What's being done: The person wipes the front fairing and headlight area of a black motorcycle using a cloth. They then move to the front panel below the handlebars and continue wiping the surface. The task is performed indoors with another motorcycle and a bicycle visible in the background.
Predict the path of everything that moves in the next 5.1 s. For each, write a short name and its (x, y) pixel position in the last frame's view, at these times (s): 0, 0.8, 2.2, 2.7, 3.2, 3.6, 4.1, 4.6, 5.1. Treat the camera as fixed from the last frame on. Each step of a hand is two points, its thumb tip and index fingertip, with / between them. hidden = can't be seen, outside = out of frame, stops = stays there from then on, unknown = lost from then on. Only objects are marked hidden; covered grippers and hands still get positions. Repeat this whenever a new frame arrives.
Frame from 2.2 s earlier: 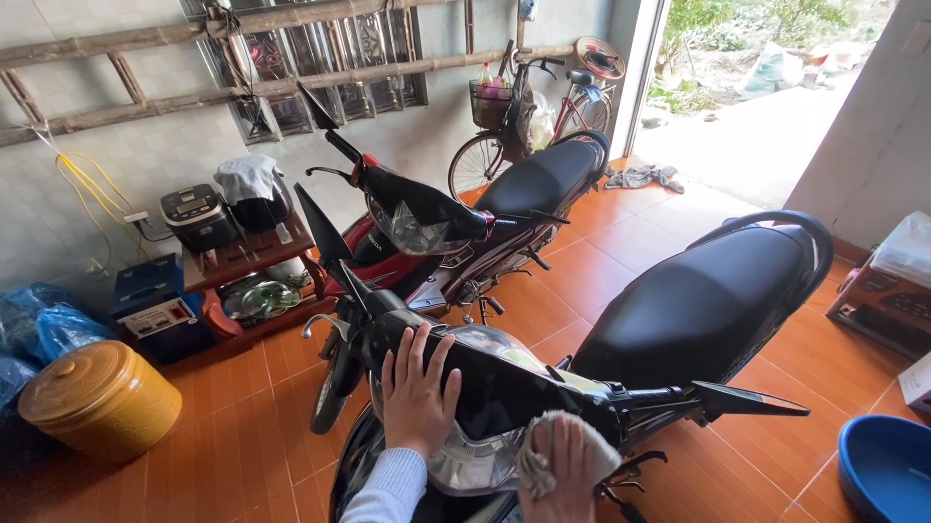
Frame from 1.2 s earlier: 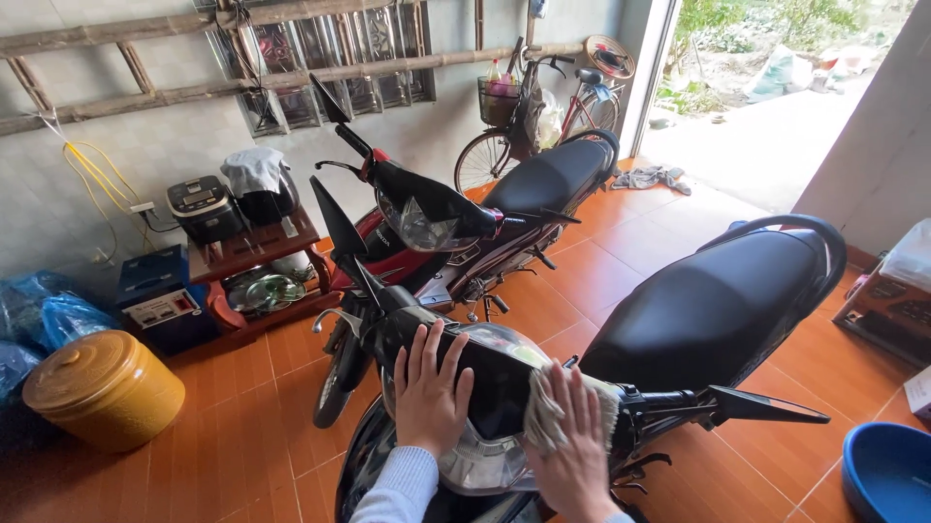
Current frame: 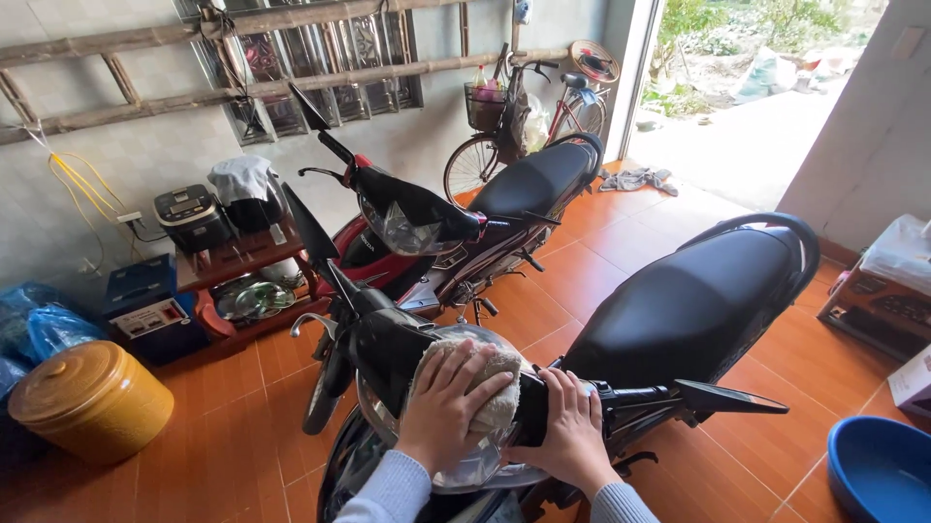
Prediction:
grey-beige cleaning cloth: (473, 386) (447, 319) (484, 390) (472, 411) (474, 399) (449, 375) (391, 328) (387, 327) (389, 337)
left hand: (496, 418)/(511, 375) (427, 315)/(420, 300) (515, 419)/(534, 384) (510, 448)/(530, 417) (474, 423)/(520, 403) (442, 392)/(471, 356) (417, 346)/(413, 313) (411, 343)/(404, 308) (412, 347)/(397, 311)
right hand: (501, 455)/(541, 372) (502, 457)/(541, 374) (506, 456)/(544, 373) (510, 456)/(543, 374) (504, 457)/(544, 374) (504, 457)/(544, 373) (470, 467)/(518, 362) (472, 467)/(521, 363) (493, 461)/(540, 362)

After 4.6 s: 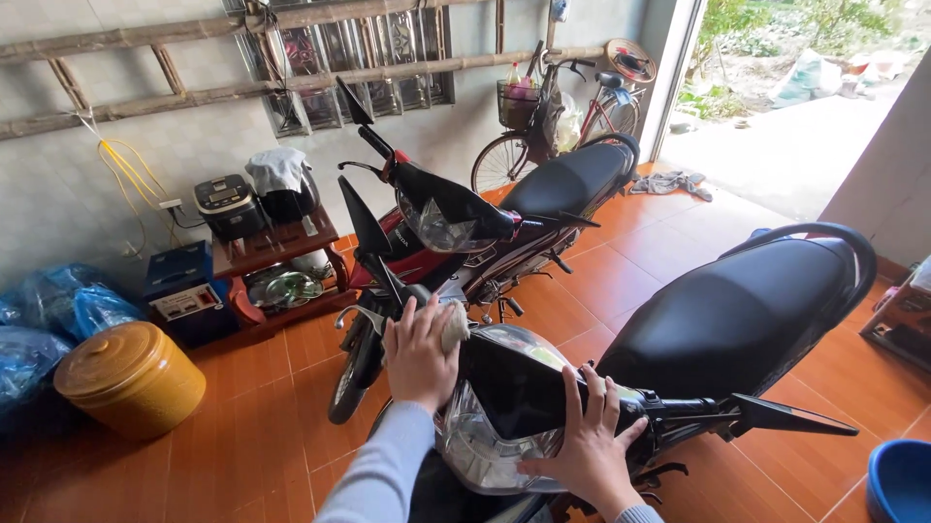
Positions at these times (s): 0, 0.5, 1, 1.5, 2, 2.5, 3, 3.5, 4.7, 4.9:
grey-beige cleaning cloth: (435, 323) (436, 333) (438, 324) (476, 351) (500, 354) (506, 355) (490, 341) (520, 393) (557, 414) (552, 426)
left hand: (458, 341)/(452, 305) (458, 345)/(445, 308) (467, 330)/(454, 303) (527, 354)/(516, 344) (533, 361)/(525, 351) (507, 351)/(514, 349) (501, 350)/(502, 337) (535, 394)/(560, 367) (581, 445)/(549, 411) (547, 430)/(559, 427)
right hand: (514, 470)/(568, 367) (536, 465)/(588, 368) (540, 465)/(583, 376) (541, 468)/(583, 376) (542, 465)/(583, 376) (541, 465)/(583, 376) (540, 465)/(585, 375) (541, 463)/(589, 376) (567, 461)/(561, 434) (568, 444)/(575, 420)

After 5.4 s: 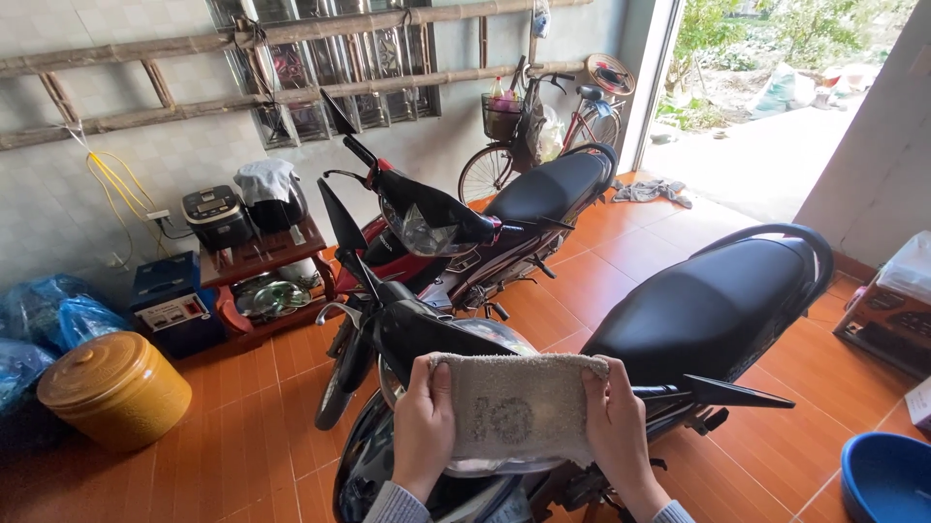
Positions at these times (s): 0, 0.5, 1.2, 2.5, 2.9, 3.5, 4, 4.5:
grey-beige cleaning cloth: (515, 408) (518, 428) (523, 413) (419, 320) (425, 316) (506, 357) (487, 400) (507, 387)
left hand: (444, 368)/(447, 375) (458, 384)/(455, 391) (532, 405)/(523, 398) (455, 332)/(450, 320) (455, 323)/(442, 315) (540, 372)/(541, 355) (516, 437)/(534, 401) (533, 425)/(550, 392)
right hand: (590, 374)/(582, 372) (572, 386)/(566, 392) (526, 438)/(516, 391) (519, 443)/(559, 364) (519, 445)/(559, 366) (521, 446)/(560, 367) (521, 446)/(560, 368) (528, 442)/(559, 366)

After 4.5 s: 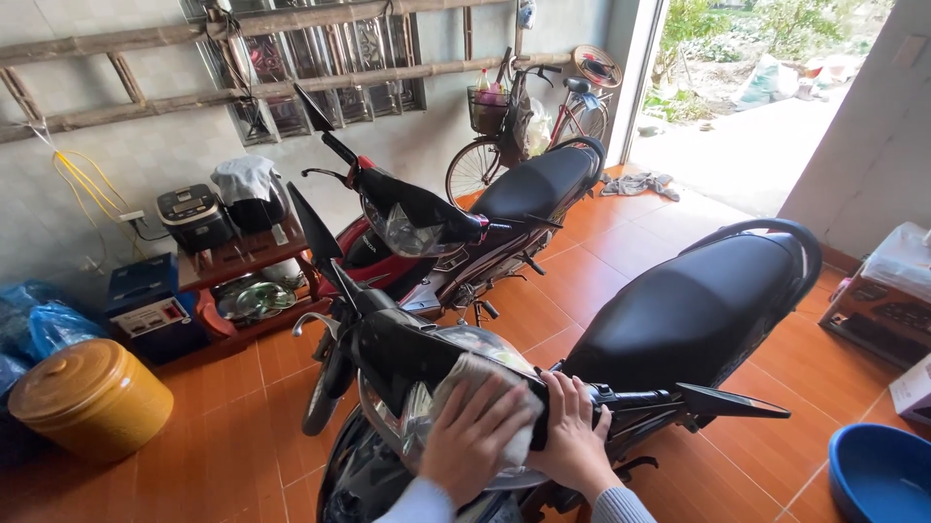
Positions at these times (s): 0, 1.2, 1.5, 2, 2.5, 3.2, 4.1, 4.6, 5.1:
grey-beige cleaning cloth: (489, 401) (385, 393) (385, 345) (384, 375) (406, 407) (411, 374) (460, 413) (442, 386) (387, 323)
left hand: (517, 440)/(534, 406) (411, 421)/(412, 371) (414, 358)/(417, 317) (418, 407)/(414, 350) (430, 448)/(434, 381) (430, 411)/(445, 358) (491, 454)/(509, 414) (456, 403)/(483, 382) (407, 338)/(407, 307)
right hand: (513, 455)/(544, 374) (485, 470)/(532, 371) (468, 475)/(533, 370) (463, 475)/(531, 371) (465, 472)/(531, 371) (467, 475)/(529, 373) (492, 464)/(555, 378) (484, 466)/(558, 379) (483, 469)/(559, 377)

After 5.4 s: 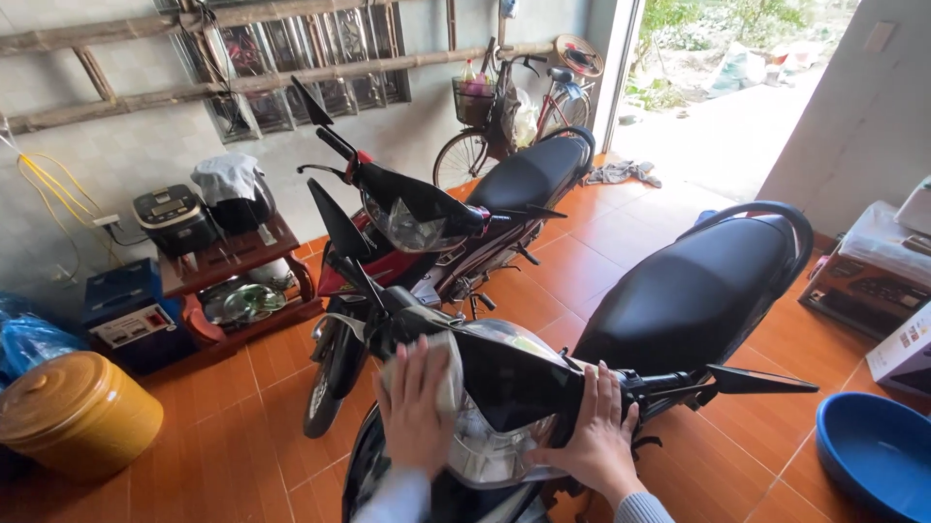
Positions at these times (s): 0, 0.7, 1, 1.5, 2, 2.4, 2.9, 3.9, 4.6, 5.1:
grey-beige cleaning cloth: (426, 373) (422, 347) (429, 330) (444, 335) (476, 352) (544, 383) (447, 340) (579, 369) (603, 390) (580, 431)
left hand: (438, 410)/(443, 347) (446, 364)/(441, 318) (444, 343)/(437, 307) (471, 327)/(458, 334) (502, 358)/(505, 329) (573, 407)/(589, 369) (478, 355)/(480, 329) (569, 364)/(589, 375) (468, 371)/(458, 325) (469, 370)/(460, 326)
right hand: (524, 460)/(593, 366) (525, 459)/(592, 366) (526, 459)/(593, 367) (524, 461)/(590, 367) (528, 460)/(589, 365) (527, 459)/(589, 370) (525, 459)/(595, 368) (597, 430)/(619, 385) (576, 403)/(592, 363) (536, 451)/(572, 407)

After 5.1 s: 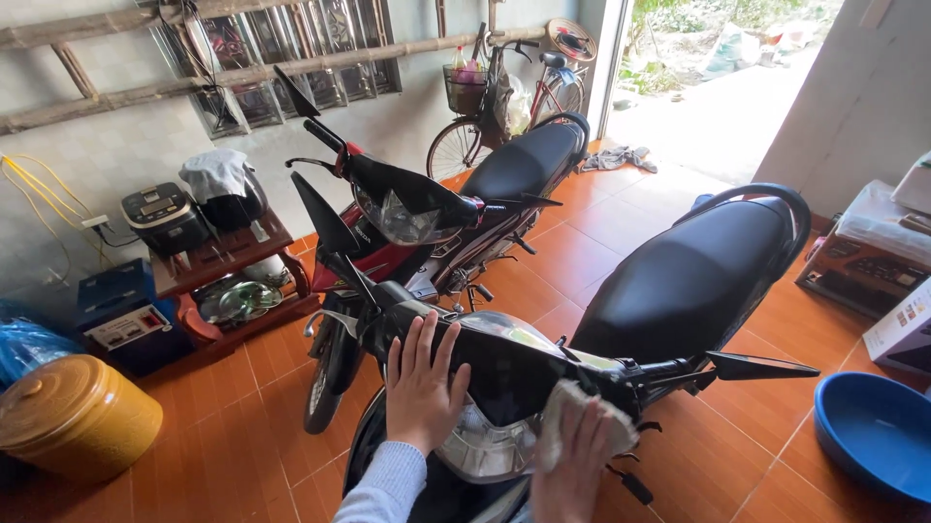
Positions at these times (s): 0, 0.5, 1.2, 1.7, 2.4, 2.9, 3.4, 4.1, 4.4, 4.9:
grey-beige cleaning cloth: (582, 424) (591, 350) (589, 392) (622, 368) (538, 366) (592, 385) (600, 418) (532, 379) (612, 369) (602, 387)
right hand: (538, 445)/(573, 400) (580, 347)/(563, 348) (567, 416)/(570, 372) (599, 362)/(616, 342) (501, 378)/(507, 337) (551, 399)/(576, 357) (556, 432)/(599, 398) (488, 412)/(498, 361) (584, 389)/(598, 349) (563, 398)/(606, 367)

